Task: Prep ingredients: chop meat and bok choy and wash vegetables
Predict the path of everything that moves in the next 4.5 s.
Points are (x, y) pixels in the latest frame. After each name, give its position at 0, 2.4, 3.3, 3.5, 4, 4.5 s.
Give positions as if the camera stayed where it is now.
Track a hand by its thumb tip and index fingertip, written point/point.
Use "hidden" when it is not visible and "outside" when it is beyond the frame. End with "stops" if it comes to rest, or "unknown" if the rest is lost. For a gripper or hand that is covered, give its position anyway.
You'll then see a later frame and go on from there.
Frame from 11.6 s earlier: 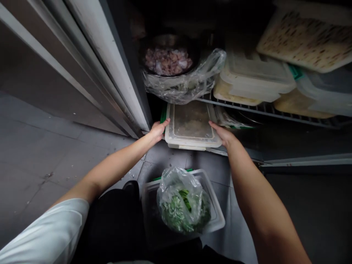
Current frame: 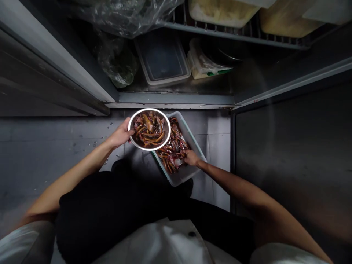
small steel bowl: hidden hidden (146, 133) (154, 135) (153, 134) (161, 135)
right hand: (179, 158)/(176, 155) (169, 151)/(157, 147) (175, 156)/(171, 153) (180, 154)/(173, 152) (169, 129)/(165, 123) (160, 132)/(154, 129)

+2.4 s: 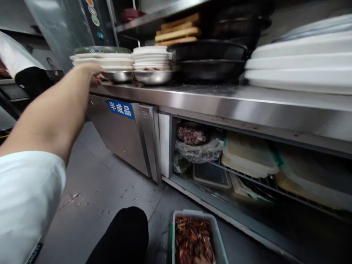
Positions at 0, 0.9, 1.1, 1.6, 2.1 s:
small steel bowl: hidden (178, 215) (183, 223) (183, 220) (190, 227)
right hand: outside/(180, 244) outside outside (199, 223)/(197, 215) (190, 224)/(186, 217)

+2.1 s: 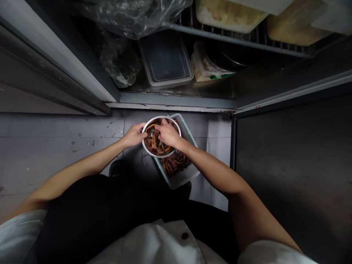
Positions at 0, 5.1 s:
plastic tub of eel strips: (177, 156) (178, 177)
translucent lid of eel tub: (166, 59) (177, 171)
left hand: (146, 134)/(152, 130) (150, 165)/(150, 161)
right hand: (160, 134)/(155, 130) (189, 169)/(187, 159)

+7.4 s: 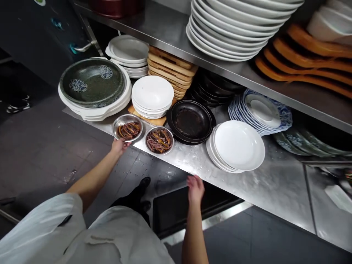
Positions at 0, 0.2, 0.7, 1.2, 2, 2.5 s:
small steel bowl: (159, 140) (158, 140) (180, 184) outside outside outside
small steel bowl: (128, 129) (123, 135) (123, 151) (202, 208) outside outside
steel fridge door: (201, 210) (194, 196) hidden hidden hidden hidden
left hand: (126, 138)/(122, 136) (121, 145)/(117, 141) (113, 161)/(113, 153) unknown
right hand: (182, 166)/(184, 166) (164, 152)/(166, 153) (182, 196)/(185, 198) outside outside outside

